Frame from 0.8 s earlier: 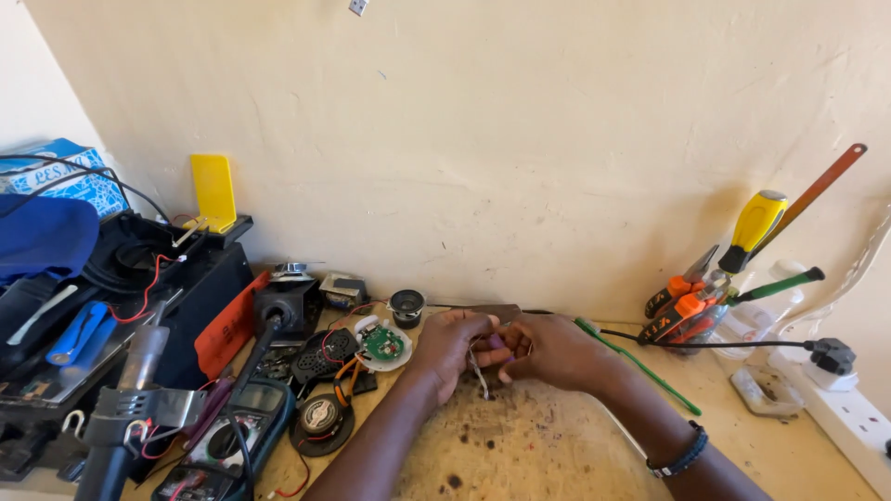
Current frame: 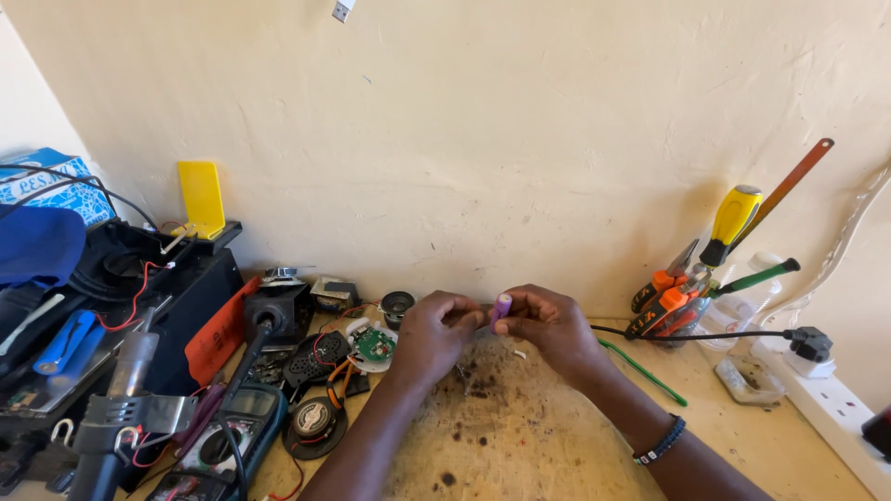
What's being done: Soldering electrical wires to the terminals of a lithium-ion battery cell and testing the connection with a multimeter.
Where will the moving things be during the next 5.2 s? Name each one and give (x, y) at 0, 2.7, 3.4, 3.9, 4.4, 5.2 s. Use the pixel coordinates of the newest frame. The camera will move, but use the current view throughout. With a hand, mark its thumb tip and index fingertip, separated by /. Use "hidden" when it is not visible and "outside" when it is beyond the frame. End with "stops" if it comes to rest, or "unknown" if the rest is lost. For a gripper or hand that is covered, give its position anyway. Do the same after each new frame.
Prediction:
purple lithium-ion battery cell: (501, 309) hidden (504, 332) (488, 313) hidden hidden
black USB cable: hidden (80, 51) (427, 257) (425, 259) stops
left hand: (477, 319)/(476, 311) (526, 384)/(506, 395) (507, 345)/(510, 338) (493, 316)/(494, 288) (481, 304)/(480, 298) (478, 305)/(478, 299)
right hand: (493, 328)/(496, 304) (110, 75)/(108, 61) (522, 289)/(514, 282) (499, 325)/(488, 325) (504, 316)/(499, 292) (501, 308)/(500, 296)

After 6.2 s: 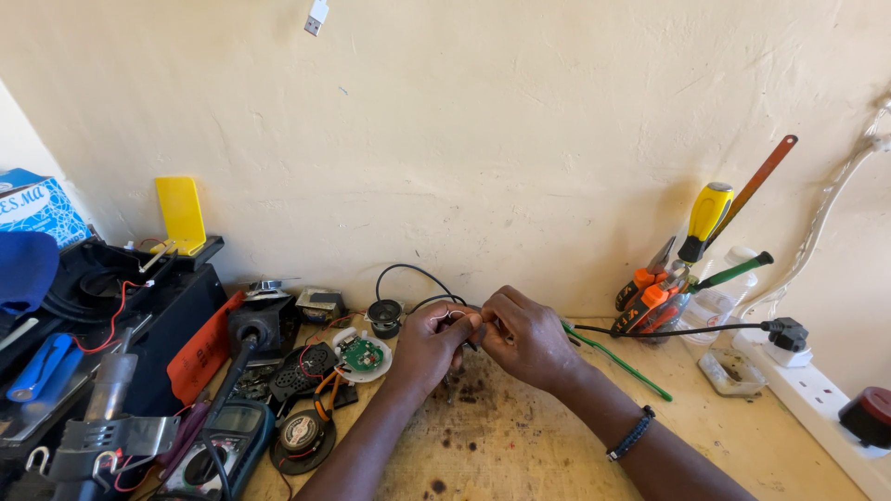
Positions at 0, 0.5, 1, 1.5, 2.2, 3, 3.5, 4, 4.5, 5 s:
black USB cable: (409, 266) (410, 265) (409, 265) (407, 262) (402, 274) (374, 297) (400, 288) (397, 292) (384, 297) (381, 301)
twisted silver solder wire: hidden hidden hidden hidden (443, 378) (443, 378) (473, 372) (500, 401) stops
left hand: (478, 319)/(478, 317) (477, 322)/(483, 326) (471, 310)/(485, 317) (457, 298)/(463, 300) (458, 302)/(464, 307) (434, 287)/(442, 287) (470, 320)/(476, 325) (489, 356)/(480, 339) (451, 332)/(453, 294) (429, 299)/(439, 307)
right hand: (491, 320)/(484, 323) (496, 316)/(489, 326) (483, 306)/(480, 311) (517, 298)/(514, 294) (490, 305)/(482, 303) (472, 346)/(468, 335) (483, 324)/(478, 318) (508, 309)/(505, 310) (504, 309)/(503, 303) (308, 373)/(283, 357)

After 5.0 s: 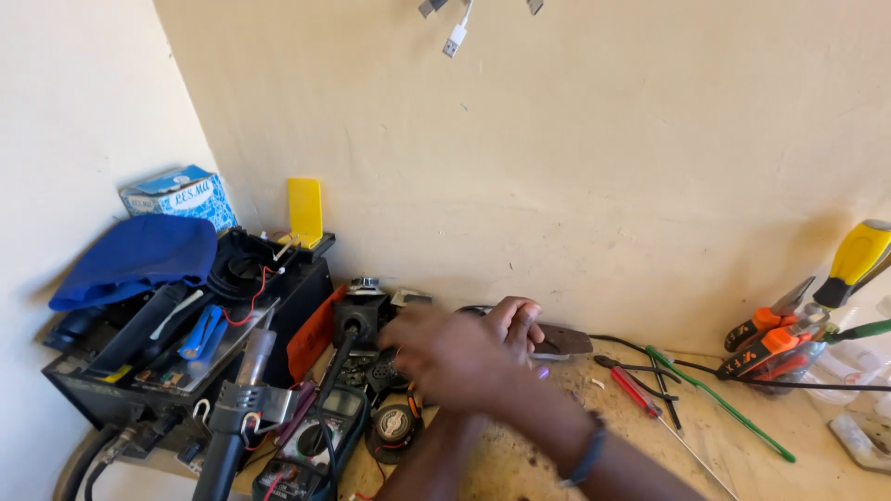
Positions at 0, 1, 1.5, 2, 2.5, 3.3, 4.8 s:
purple lithium-ion battery cell: (542, 372) hidden hidden (536, 388) (540, 391) (521, 394) (528, 388)
black USB cable: (473, 308) (496, 306) (496, 306) (520, 312) (506, 310) stops
black soldering iron: (340, 356) (598, 257) (673, 303) (608, 337) (686, 322) (658, 329) (648, 332)
twisted silver solder wire: (592, 422) (592, 422) (610, 442) (499, 363) (499, 401) (536, 373) (539, 394)
left hand: (519, 312)/(529, 321) (555, 361)/(567, 362) (587, 411)/(593, 405) (526, 335)/(537, 344) (530, 401)/(542, 386) (548, 352)/(551, 354) (539, 367)/(547, 362)
right hand: (409, 364)/(389, 346) (604, 260)/(593, 249) (680, 310)/(679, 297) (593, 357)/(590, 335) (714, 304)/(690, 311) (674, 310)/(655, 320) (629, 336)/(639, 328)

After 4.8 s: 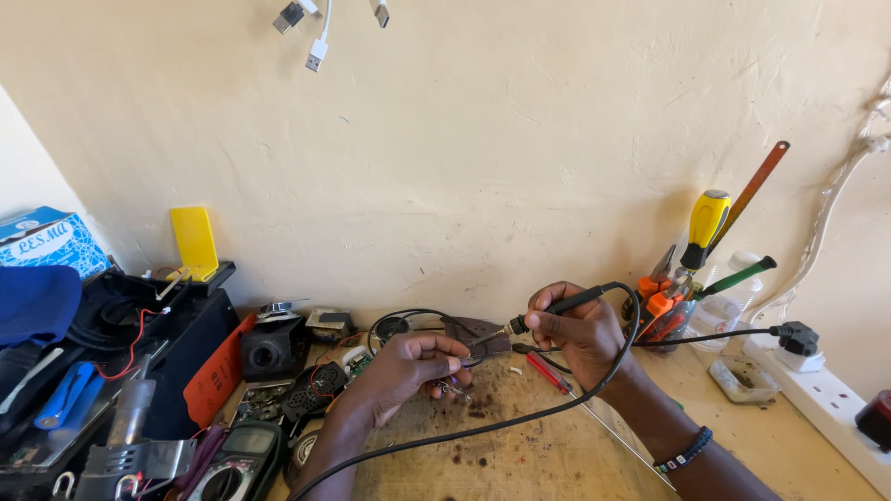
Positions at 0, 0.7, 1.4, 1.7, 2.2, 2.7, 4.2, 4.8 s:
purple lithium-ion battery cell: (448, 385) (458, 373) stops
twisted silver solder wire: (454, 391) (446, 374) (455, 387) stops
left hand: (456, 363)/(465, 356) (441, 345)/(452, 348) (449, 351)/(451, 361) (450, 360)/(448, 367) (450, 364)/(448, 370) (451, 364)/(448, 370) (451, 367)/(456, 367) (452, 366)/(456, 367)

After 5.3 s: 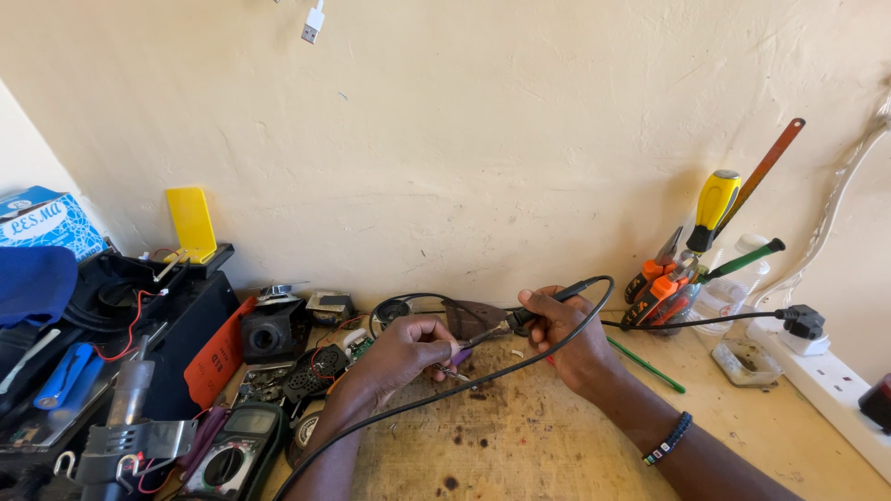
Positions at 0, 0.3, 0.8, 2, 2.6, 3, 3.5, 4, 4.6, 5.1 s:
black soldering iron: (543, 306) (543, 307) (543, 306) (542, 306) (549, 297) (553, 296) (527, 320) (519, 323) stops
twisted silver solder wire: (455, 376) (455, 375) (454, 374) (453, 373) (437, 360) (408, 386) (432, 411) (439, 413) stops
left hand: (452, 351)/(457, 353) (452, 351)/(457, 353) (450, 349)/(455, 351) (449, 352)/(455, 351) (439, 337)/(445, 339) (438, 344)/(437, 347) (437, 388)/(436, 390) (441, 387)/(433, 391) stops
right hand: (526, 296)/(532, 305) (526, 296)/(531, 305) (527, 293)/(532, 302) (527, 294)/(532, 303) (534, 285)/(540, 293) (538, 287)/(545, 292) (505, 323)/(515, 326) (503, 320)/(512, 325) (500, 322)/(508, 328) (497, 324)/(505, 329)

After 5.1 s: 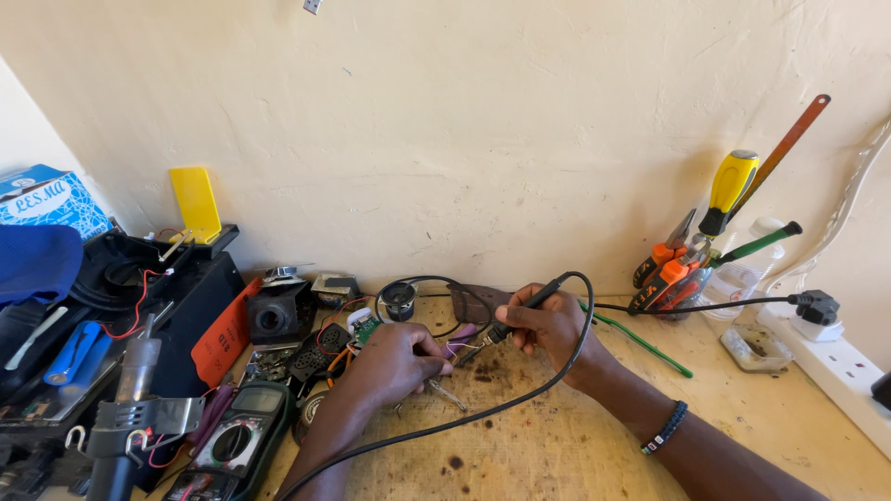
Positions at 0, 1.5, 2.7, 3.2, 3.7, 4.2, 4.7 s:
black soldering iron: (522, 310) (521, 311) (521, 312) (520, 312) (520, 312) (525, 308) (547, 292)
right hand: (502, 311)/(510, 315) (502, 311)/(508, 313) (500, 314)/(508, 314) (500, 314)/(507, 317) (501, 314)/(506, 316) (505, 310)/(514, 310) (527, 288)/(536, 291)

